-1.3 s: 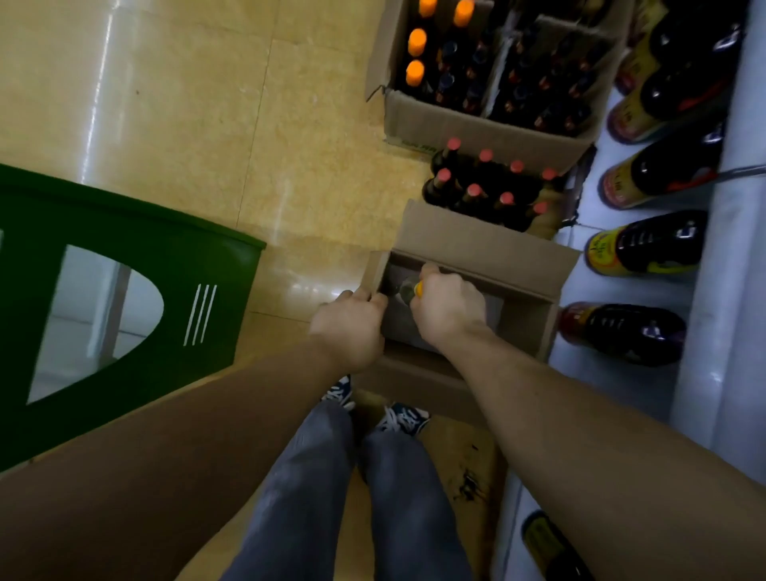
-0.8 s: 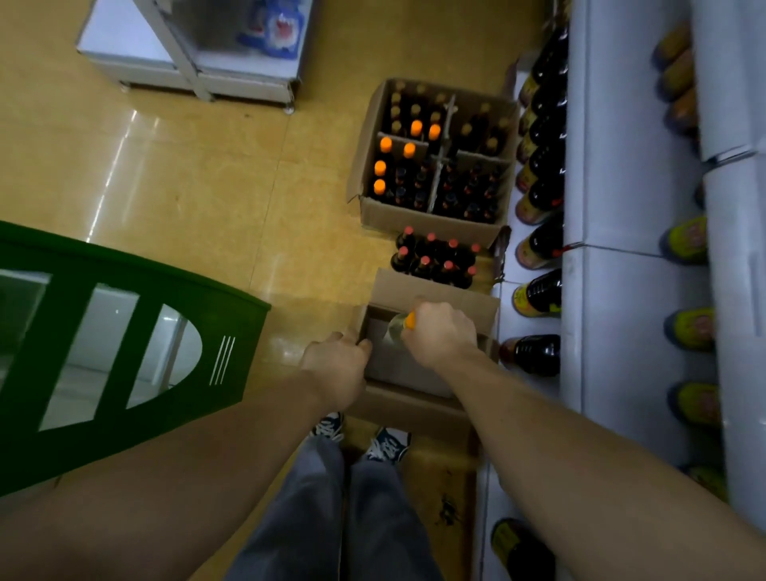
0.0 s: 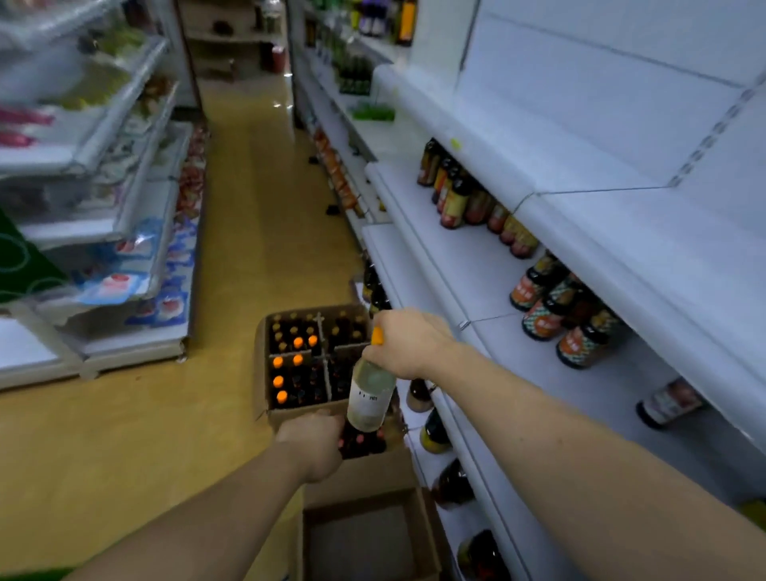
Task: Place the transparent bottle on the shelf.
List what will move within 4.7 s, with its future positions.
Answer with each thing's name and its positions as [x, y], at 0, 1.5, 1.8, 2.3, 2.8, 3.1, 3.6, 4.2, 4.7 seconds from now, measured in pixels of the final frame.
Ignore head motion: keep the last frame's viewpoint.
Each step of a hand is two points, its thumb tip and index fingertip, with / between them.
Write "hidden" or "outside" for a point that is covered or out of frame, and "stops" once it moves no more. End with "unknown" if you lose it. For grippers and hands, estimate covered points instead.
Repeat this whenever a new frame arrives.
clear white vinegar bottle with orange cap: [370, 389] outside outside outside outside outside outside outside outside
left hand: [337, 441]/[342, 432] outside outside outside outside outside outside outside outside
right hand: [364, 346]/[387, 345] outside outside outside outside outside outside outside outside

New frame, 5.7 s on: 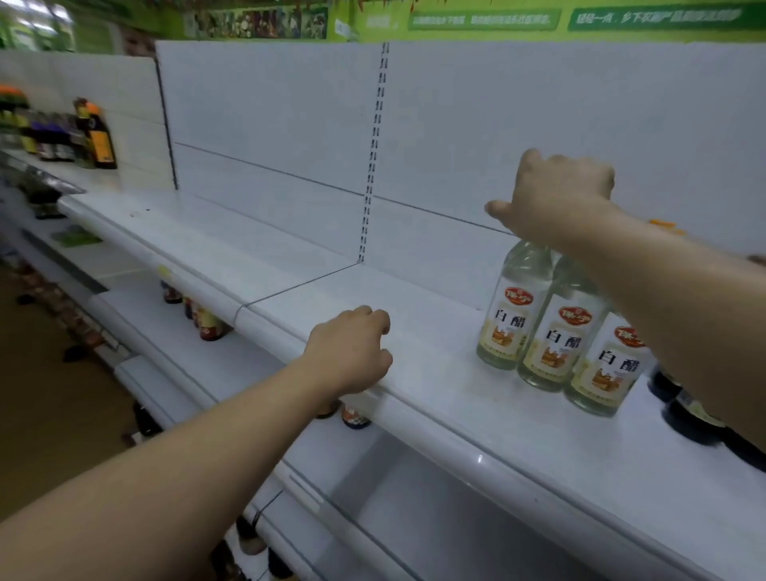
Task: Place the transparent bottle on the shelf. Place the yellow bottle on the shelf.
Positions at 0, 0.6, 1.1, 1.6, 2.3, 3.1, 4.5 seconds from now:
left hand: [382, 342]/[385, 322] [230, 388]/[226, 366] [98, 470]/[99, 450] [4, 457]/[16, 447] outside outside [28, 315]/[39, 316]
right hand: [495, 196]/[543, 178] [275, 360]/[285, 338] [166, 444]/[181, 418] [92, 424]/[115, 412] [36, 462]/[61, 455] outside [33, 334]/[27, 341]

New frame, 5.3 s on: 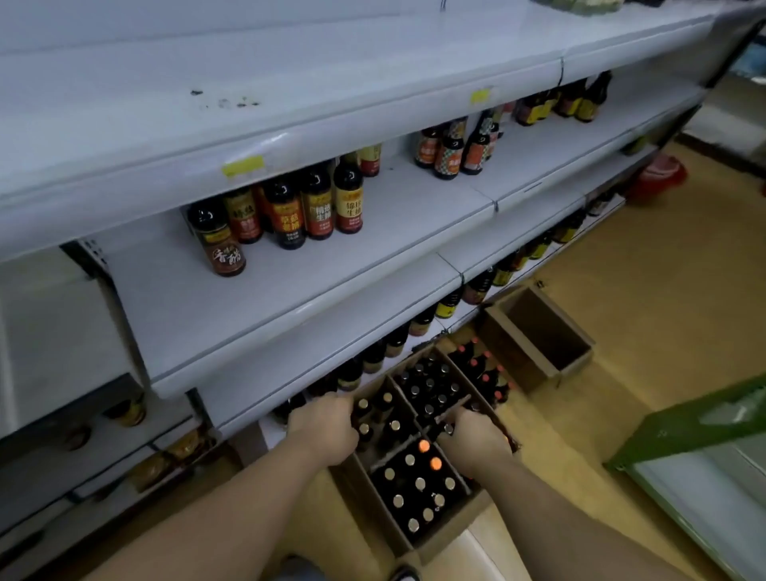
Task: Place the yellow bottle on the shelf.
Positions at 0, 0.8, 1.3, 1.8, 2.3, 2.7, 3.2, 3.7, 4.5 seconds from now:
yellow cooking wine bottle: [365, 434] [365, 434] [367, 432] [371, 433] [376, 435] [383, 435] [394, 399] [423, 378] [446, 263]
yellow cooking wine bottle: [394, 430] [394, 430] [388, 431] [387, 432] [393, 427] [400, 417] [416, 388] [450, 365] [517, 239]
left hand: [353, 424]/[351, 413] [367, 433]/[366, 428] [371, 434]/[371, 420] [374, 430]/[369, 417] [380, 432]/[374, 418] [389, 431]/[381, 424] [400, 394]/[392, 387] [424, 344]/[411, 345] [465, 162]/[446, 168]
right hand: [446, 433]/[445, 418] [399, 427]/[399, 418] [396, 432]/[391, 418] [392, 430]/[393, 422] [395, 423]/[398, 417] [402, 414]/[406, 405] [420, 381]/[422, 370] [448, 325]/[451, 314] [514, 145]/[549, 146]

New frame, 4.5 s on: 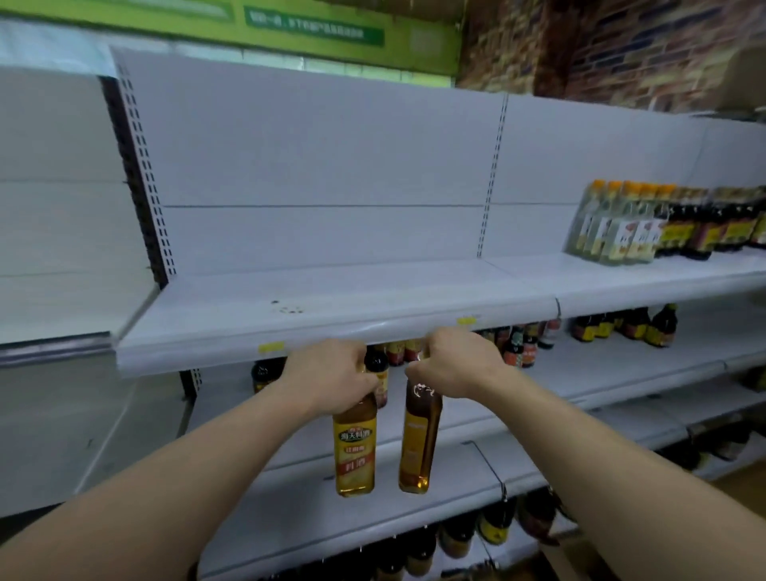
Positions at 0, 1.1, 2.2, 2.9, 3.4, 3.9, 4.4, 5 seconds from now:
yellow cooking wine bottle: [354, 441] [167, 232] [196, 231] [199, 232] [201, 234] [205, 232] [205, 229] [201, 224]
yellow cooking wine bottle: [419, 436] [228, 243] [234, 236] [232, 233] [233, 235] [236, 233] stops
left hand: [377, 370]/[359, 372] [178, 149]/[161, 148] [204, 186]/[193, 188] [211, 203]/[194, 193] [211, 240]/[202, 230] [214, 236]/[209, 231] [213, 233]/[210, 232] [208, 234]/[194, 236]
right hand: [411, 365]/[436, 370] [225, 164]/[243, 171] [222, 189]/[238, 192] [215, 200]/[245, 198] [231, 203]/[238, 195] [234, 215]/[243, 194] [231, 212]/[243, 193] [232, 218]/[247, 197]

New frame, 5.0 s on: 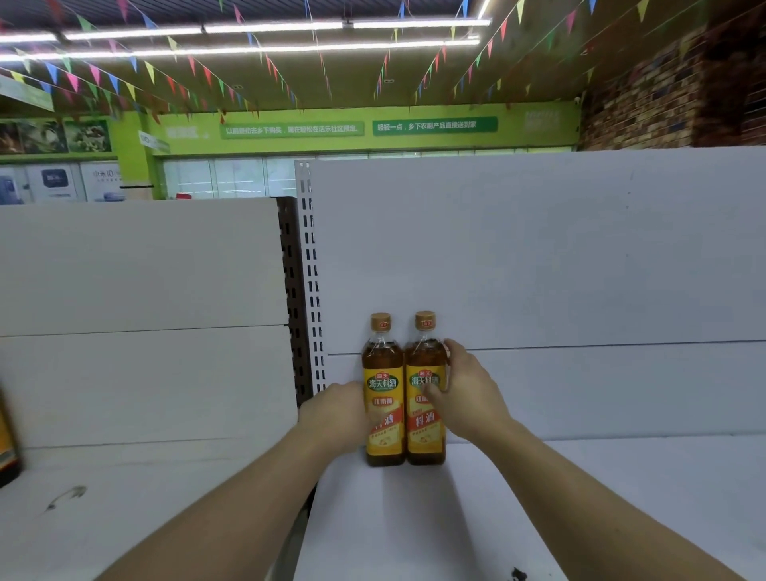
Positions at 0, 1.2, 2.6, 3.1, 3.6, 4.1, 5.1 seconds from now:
yellow cooking wine bottle: [383, 398] [382, 417] stops
left hand: [388, 405]/[367, 409] outside outside outside outside outside outside
right hand: [424, 379]/[442, 341] outside outside outside outside outside unknown

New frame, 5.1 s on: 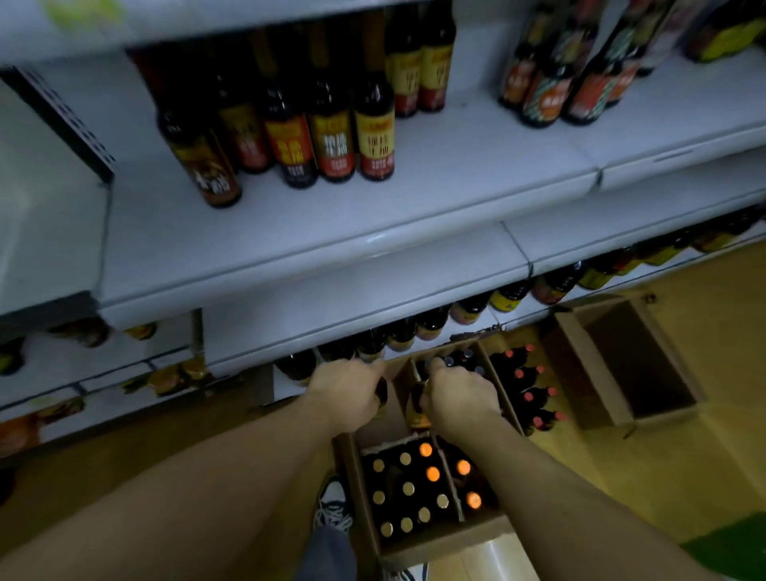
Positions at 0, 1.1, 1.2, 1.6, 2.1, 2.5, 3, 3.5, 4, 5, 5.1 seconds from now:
yellow cooking wine bottle: [379, 392] [289, 370] [246, 356] outside hidden outside outside outside outside outside outside
yellow cooking wine bottle: [418, 407] [467, 371] [459, 361] [241, 54] hidden hidden outside outside outside outside outside
left hand: [374, 388]/[377, 372] [299, 230]/[302, 186] [236, 194]/[255, 144] unknown
right hand: [431, 384]/[436, 369] [446, 222]/[505, 203] [438, 178]/[519, 173] unknown

